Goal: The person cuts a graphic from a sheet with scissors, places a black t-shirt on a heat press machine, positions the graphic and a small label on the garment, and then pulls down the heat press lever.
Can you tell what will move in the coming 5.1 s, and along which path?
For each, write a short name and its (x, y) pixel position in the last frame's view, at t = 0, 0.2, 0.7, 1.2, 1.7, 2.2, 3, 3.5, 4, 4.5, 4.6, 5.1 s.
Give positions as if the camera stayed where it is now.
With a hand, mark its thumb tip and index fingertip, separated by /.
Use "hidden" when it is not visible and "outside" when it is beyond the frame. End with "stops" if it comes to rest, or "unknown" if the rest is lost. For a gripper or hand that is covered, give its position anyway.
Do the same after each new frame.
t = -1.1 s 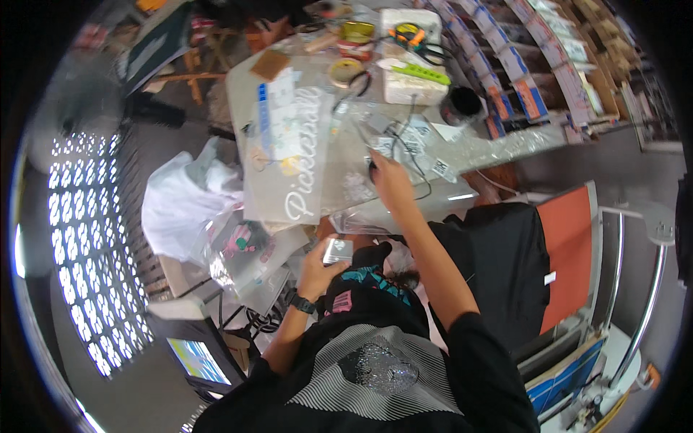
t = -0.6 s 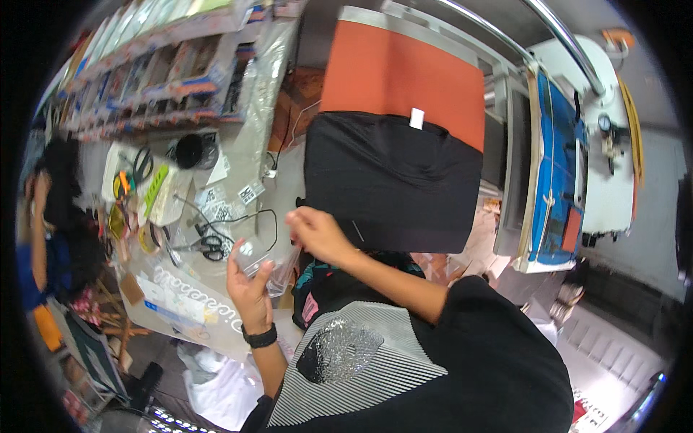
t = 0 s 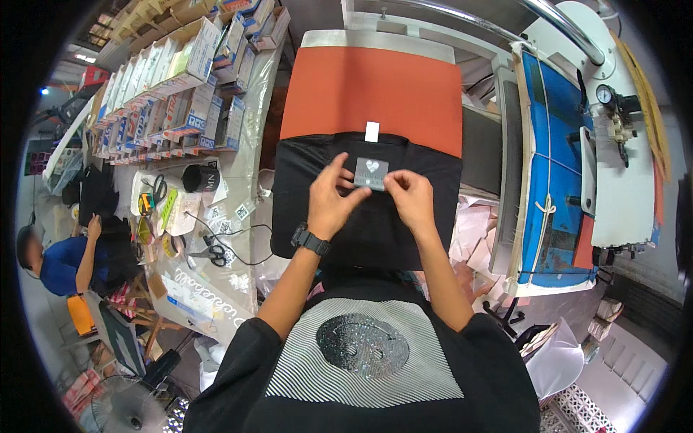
small heart logo transfer film: (370, 173) (369, 159) (372, 157) stops
right hand: (386, 180)/(386, 181) (387, 163)/(389, 164) (389, 181)/(393, 165) (384, 186)/(387, 169) (383, 185)/(388, 168) (385, 185)/(390, 169) (386, 185)/(390, 169) (386, 185)/(390, 170) (386, 186)/(390, 170) (387, 186)/(390, 171) (386, 186)/(389, 171) (452, 199)/(451, 190)

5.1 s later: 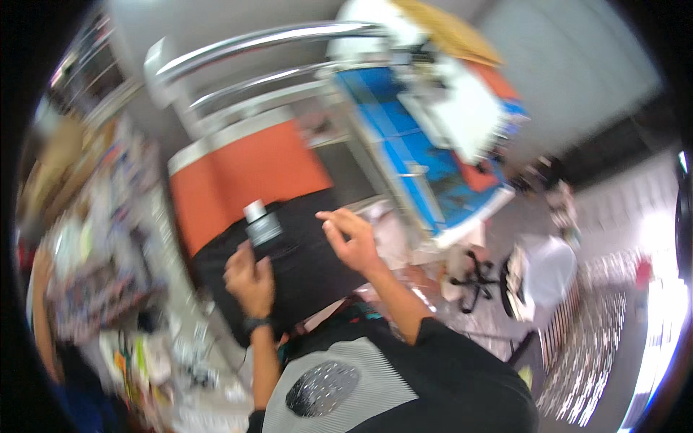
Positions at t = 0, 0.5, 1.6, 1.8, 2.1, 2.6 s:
blue and white heat press head: (428, 135) (430, 127) (291, 181) (270, 182) (250, 172) (250, 172)
left hand: (259, 264)/(242, 246) (241, 394)/(233, 387) (271, 392)/(272, 388) (277, 400)/(276, 397) (283, 406)/(284, 406) (364, 366)/(359, 361)
right hand: (331, 223)/(326, 218) (483, 174)/(485, 175) (339, 255)/(386, 183) (309, 275)/(355, 191) (263, 307)/(265, 273) (406, 336)/(409, 332)

